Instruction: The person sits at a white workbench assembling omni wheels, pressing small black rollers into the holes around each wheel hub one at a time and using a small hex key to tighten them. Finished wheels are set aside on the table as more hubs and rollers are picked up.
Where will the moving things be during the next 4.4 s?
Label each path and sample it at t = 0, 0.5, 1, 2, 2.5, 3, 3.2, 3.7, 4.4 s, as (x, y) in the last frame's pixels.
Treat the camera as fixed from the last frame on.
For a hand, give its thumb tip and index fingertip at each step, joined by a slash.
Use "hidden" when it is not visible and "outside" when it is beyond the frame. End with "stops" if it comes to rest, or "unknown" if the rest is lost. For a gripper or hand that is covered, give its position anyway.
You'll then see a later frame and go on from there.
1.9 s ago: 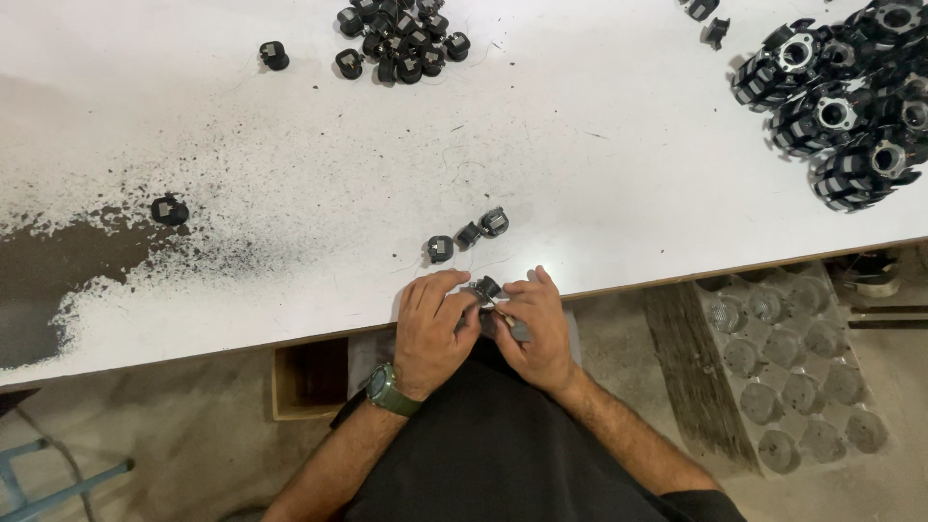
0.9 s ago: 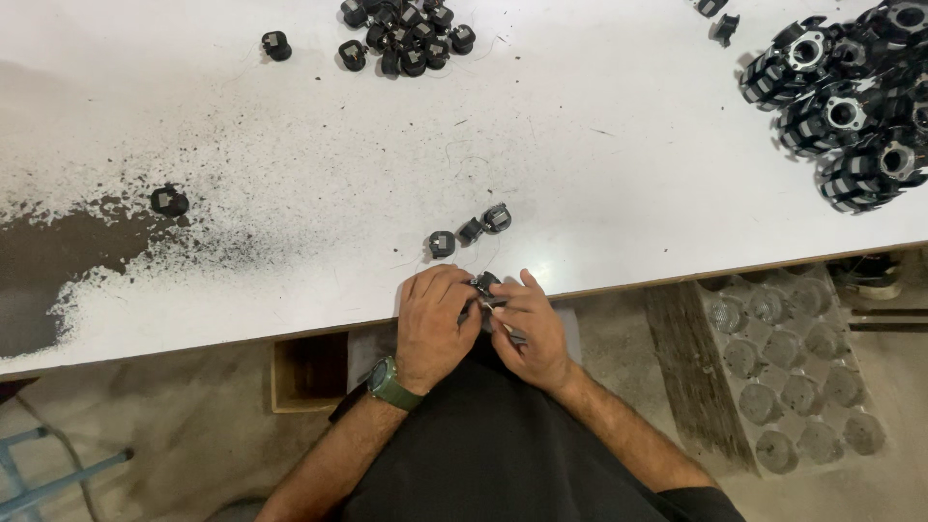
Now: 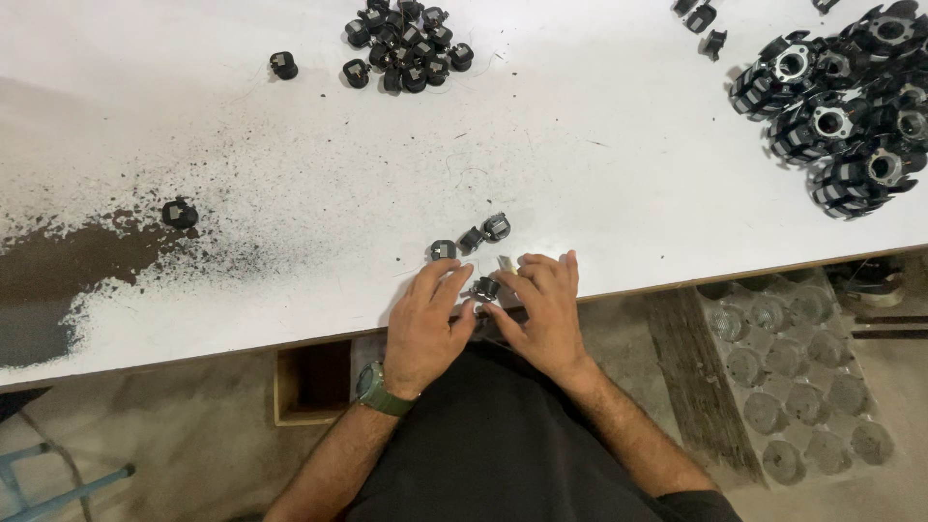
small blade tool with taped handle: (506, 270) (503, 276) (504, 278) (502, 282) (505, 281) (509, 322) (507, 323) (512, 325) (551, 272)
small black roller: (484, 290) (487, 295) (485, 296) (486, 298) (486, 299) (488, 300) (488, 298) (488, 300) (573, 213)
left hand: (470, 305)/(466, 269) (460, 303)/(459, 294) (460, 317)/(455, 305) (474, 289)/(470, 280) (467, 295)/(464, 288) (473, 312)/(465, 311) (476, 312)/(467, 311) (473, 313)/(470, 310) (431, 244)/(401, 220)
right hand: (492, 309)/(498, 276) (494, 312)/(497, 284) (492, 313)/(499, 285) (491, 318)/(495, 290) (493, 317)/(496, 289) (498, 325)/(500, 313) (495, 321)/(499, 305) (501, 320)/(498, 307) (553, 282)/(547, 271)

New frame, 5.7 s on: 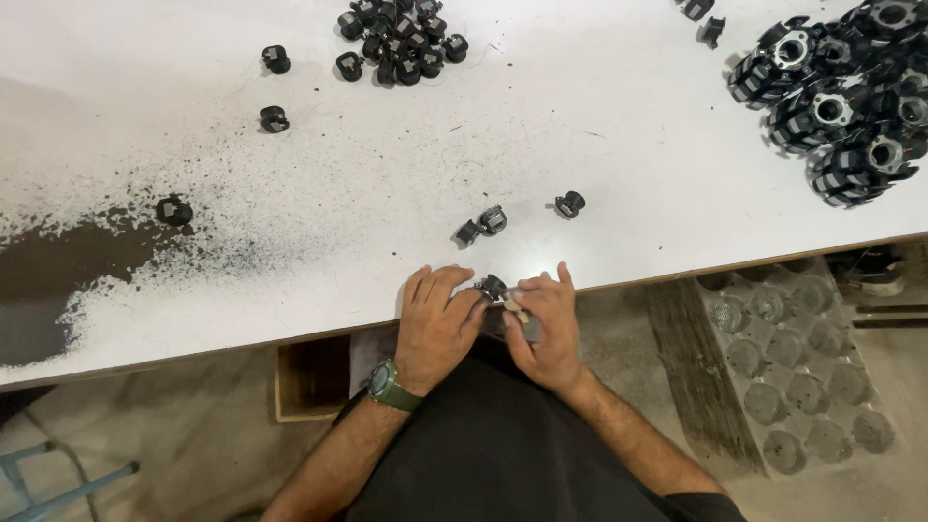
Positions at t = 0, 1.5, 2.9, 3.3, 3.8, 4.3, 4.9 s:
small blade tool with taped handle: (516, 309) (510, 324) (508, 274) (508, 273) (501, 280) stops
left hand: (481, 307)/(476, 294) (476, 306)/(476, 295) (468, 298)/(467, 289) (469, 304)/(470, 294) (469, 289)/(465, 283) (469, 312)/(469, 303) (471, 294)/(468, 287)
right hand: (509, 315)/(516, 298) (496, 316)/(496, 305) (493, 308)/(502, 282) (492, 308)/(502, 281) (490, 318)/(493, 292) stops

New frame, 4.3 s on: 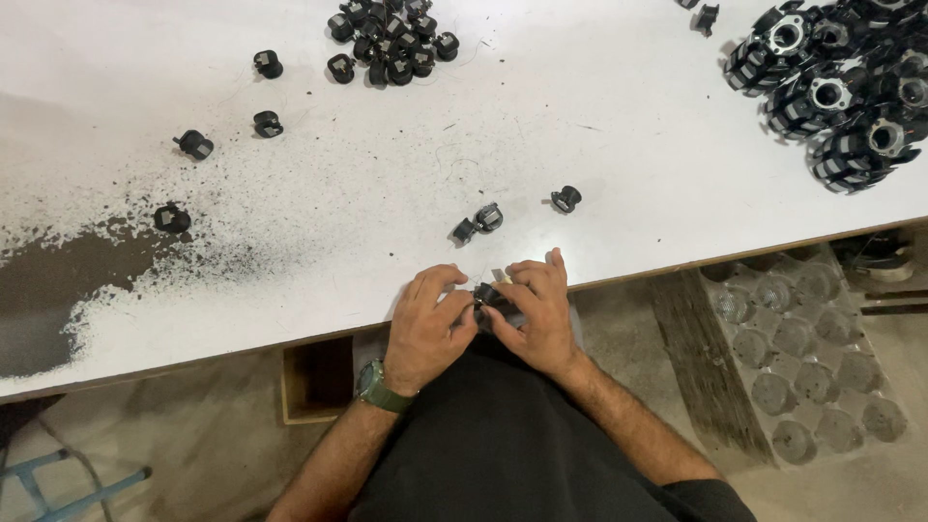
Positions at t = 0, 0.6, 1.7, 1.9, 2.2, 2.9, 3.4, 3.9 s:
small blade tool with taped handle: (502, 277) (501, 276) (512, 315) (513, 317) (543, 284) (543, 269) (518, 269) (503, 265)
small black roller: (486, 296) (485, 294) (493, 287) (495, 286) (516, 257) (579, 215) stops
small black roller: (464, 231) (464, 231) (464, 231) (464, 231) (464, 231) (472, 229) (469, 289) (480, 292)
left hand: (468, 310)/(468, 301) (469, 292)/(466, 285) (478, 297)/(470, 295) (482, 296)/(473, 292) (464, 282)/(461, 275) (493, 238)/(461, 223) (470, 301)/(471, 277) (475, 309)/(479, 264)
right hand: (490, 312)/(496, 288) (492, 313)/(496, 288) (500, 311)/(500, 298) (498, 308)/(497, 300) (529, 271)/(531, 265) (538, 272)/(539, 261) (518, 291)/(510, 273) (492, 309)/(495, 275)

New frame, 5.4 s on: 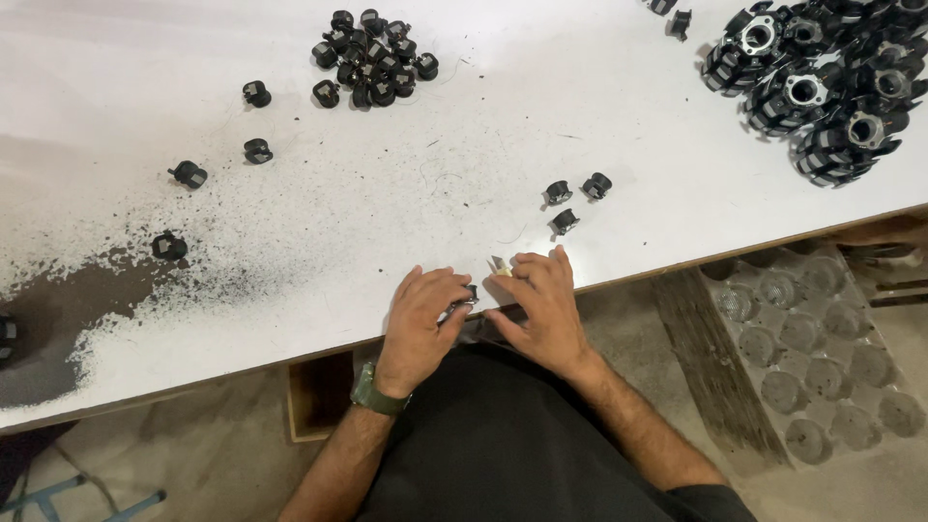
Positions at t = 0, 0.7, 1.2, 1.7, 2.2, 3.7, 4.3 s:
small blade tool with taped handle: (503, 270) (493, 275) (497, 271) (492, 279) (486, 317) stops
left hand: (467, 309)/(467, 296) (457, 328)/(449, 319) (459, 314)/(452, 301) (460, 314)/(456, 303) (459, 317)/(447, 304) (450, 313)/(447, 302) (447, 312)/(446, 305)
right hand: (490, 316)/(494, 280) (475, 311)/(488, 285) (486, 318)/(492, 284) (476, 312)/(486, 290) (484, 325)/(486, 311) (478, 318)/(475, 308) (470, 318)/(467, 308)

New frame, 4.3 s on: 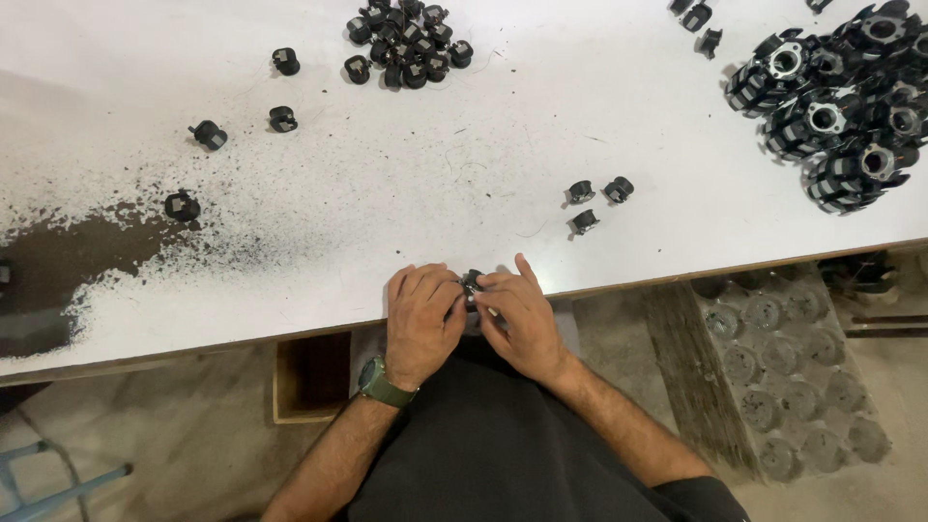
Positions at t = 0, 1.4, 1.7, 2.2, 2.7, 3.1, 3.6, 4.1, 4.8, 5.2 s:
small blade tool with taped handle: (492, 312) (493, 268) (493, 270) (492, 272) (500, 298) (502, 310) (534, 276) (525, 218) (512, 136) (376, 366)
small black roller: (473, 283) (476, 286) (477, 287) (476, 292) (481, 289) (484, 288) (511, 262) (577, 195) hidden hidden
left hand: (459, 300)/(459, 293) (457, 300)/(456, 292) (455, 299)/(455, 293) (457, 291)/(453, 284) (467, 299)/(460, 296) (473, 304)/(465, 303) (481, 309)/(477, 304) (472, 315)/(466, 309) (362, 333)/(364, 331) (250, 214)/(164, 169)
right hand: (481, 308)/(480, 298) (479, 303)/(484, 278) (479, 304)/(488, 281) (478, 308)/(487, 284) (492, 309)/(492, 299) (491, 311)/(493, 296) (530, 280)/(539, 264) (555, 235)/(554, 226) (500, 129)/(499, 116) (377, 366)/(378, 362)

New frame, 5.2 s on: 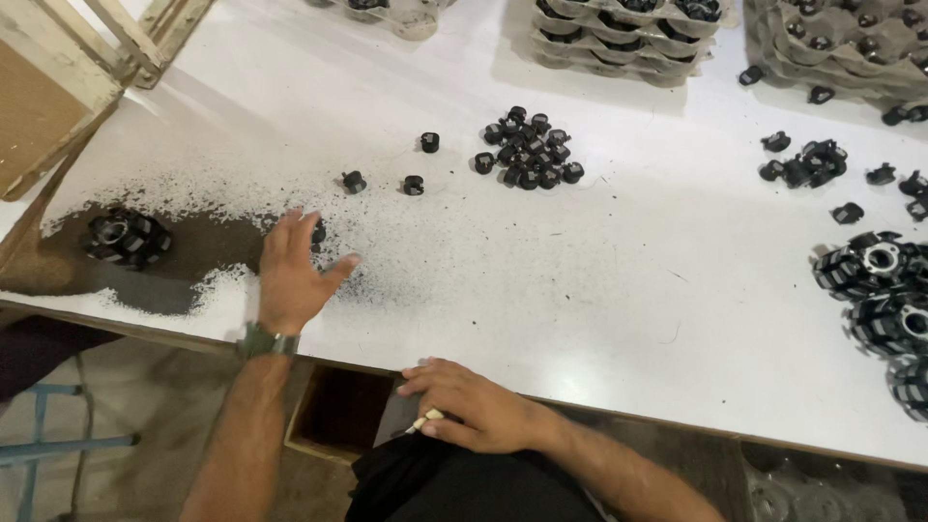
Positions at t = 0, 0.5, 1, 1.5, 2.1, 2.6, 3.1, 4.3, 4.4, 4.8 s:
small blade tool with taped handle: (425, 421) (551, 361) (567, 355) (574, 352) (572, 357) (570, 350) (607, 365) (557, 375) stops
small black roller: (315, 232) hidden hidden hidden (499, 238) stops
small black roller: (429, 142) (446, 141) (511, 274) (506, 237) (498, 190) stops
small black roller: (413, 186) (450, 197) (487, 209) (524, 220) stops
black and silver wheel hub: hidden hidden (56, 204) (56, 204) (451, 180) (403, 243) (523, 363) stops
stack of black wheel hubs: (128, 238) (128, 238) (128, 238) (128, 238) (452, 208) (406, 252) (396, 260) stops
left hand: (364, 252)/(317, 201) (483, 167)/(474, 143) (526, 307)/(529, 288) (552, 246)/(540, 184) (480, 190)/(459, 151) (436, 270)/(393, 203) (533, 401)/(550, 321) (528, 360)/(529, 345) (527, 359)/(527, 346) (528, 366)/(529, 355)
right hand: (426, 421)/(427, 417) (554, 362)/(546, 359) (568, 356)/(560, 350) (575, 355)/(568, 346) (572, 359)/(564, 351) (571, 359)/(566, 351) (606, 374)/(616, 367) (547, 377)/(557, 362) stops

